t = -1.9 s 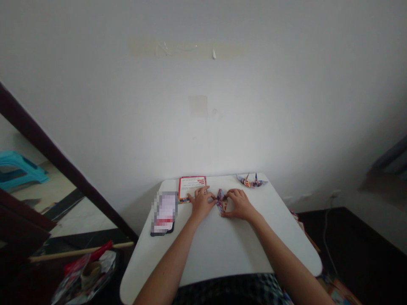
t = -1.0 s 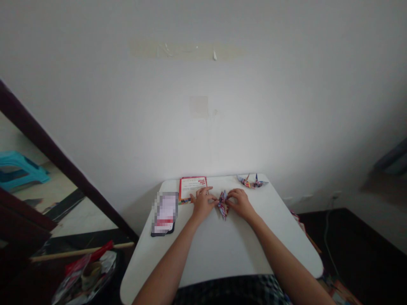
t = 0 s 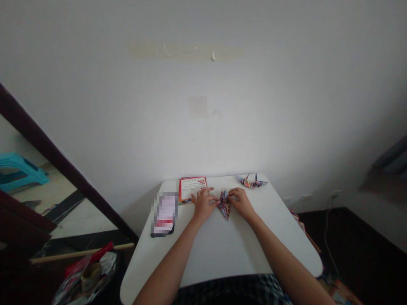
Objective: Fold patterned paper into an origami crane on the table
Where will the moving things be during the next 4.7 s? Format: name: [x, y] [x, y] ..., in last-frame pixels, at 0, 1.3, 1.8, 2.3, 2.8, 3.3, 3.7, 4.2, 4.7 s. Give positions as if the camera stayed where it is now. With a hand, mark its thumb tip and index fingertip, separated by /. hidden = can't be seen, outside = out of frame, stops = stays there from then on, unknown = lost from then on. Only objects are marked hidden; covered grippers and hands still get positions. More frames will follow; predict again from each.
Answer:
right hand: [229, 197]/[228, 197] [227, 200]/[226, 200] [226, 201]/[225, 202] [225, 203]/[224, 203] [225, 204]/[223, 204] [223, 206]/[223, 205] [225, 201]/[225, 200] stops

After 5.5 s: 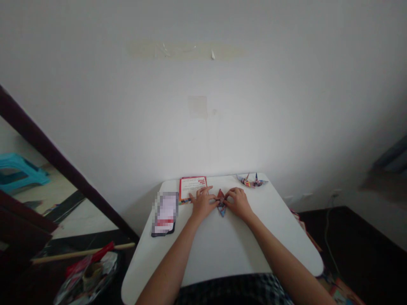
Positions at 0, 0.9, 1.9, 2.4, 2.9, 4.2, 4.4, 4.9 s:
right hand: [224, 201]/[225, 198] [226, 200]/[222, 197] [226, 200]/[223, 197] [225, 204]/[223, 197] [225, 210]/[223, 198] [227, 202]/[226, 201] stops

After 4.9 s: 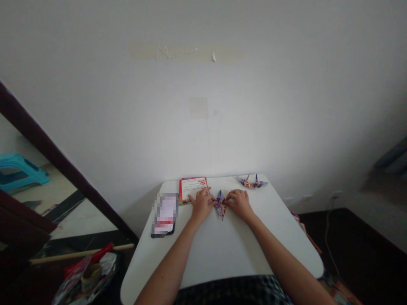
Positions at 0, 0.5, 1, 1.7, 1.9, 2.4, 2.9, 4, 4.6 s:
left hand: [215, 200]/[215, 203] [216, 203]/[214, 203] [217, 203]/[216, 198] [218, 203]/[217, 201] [218, 204]/[217, 201] [219, 203]/[217, 201] [217, 203]/[217, 201] [216, 205]/[216, 202] [219, 212]/[216, 202]
right hand: [225, 201]/[226, 201] [224, 201]/[227, 202] [224, 201]/[225, 198] [224, 201]/[223, 199] [223, 202]/[223, 199] [222, 203]/[223, 199] [225, 202]/[222, 199] [224, 203]/[222, 199] [222, 212]/[222, 199]

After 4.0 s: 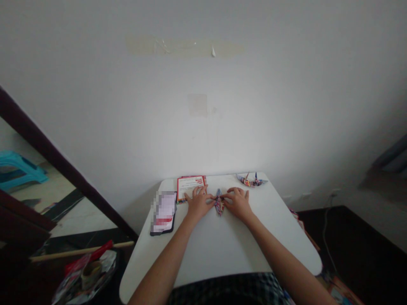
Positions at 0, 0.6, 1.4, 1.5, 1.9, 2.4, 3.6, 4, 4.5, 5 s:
left hand: [215, 203]/[215, 200] [218, 210]/[215, 200] [219, 219]/[215, 199] [219, 220]/[216, 199] [217, 214]/[216, 199] [218, 213]/[216, 199] [217, 208]/[215, 198] [218, 207]/[217, 197] [213, 203]/[215, 199] [218, 205]/[218, 199]
right hand: [223, 201]/[221, 197] [221, 209]/[221, 197] [221, 212]/[221, 197] [221, 212]/[221, 197] [220, 218]/[221, 197] [222, 215]/[221, 196] [223, 215]/[222, 195] [224, 214]/[223, 192] [228, 205]/[222, 202] [227, 205]/[222, 200]

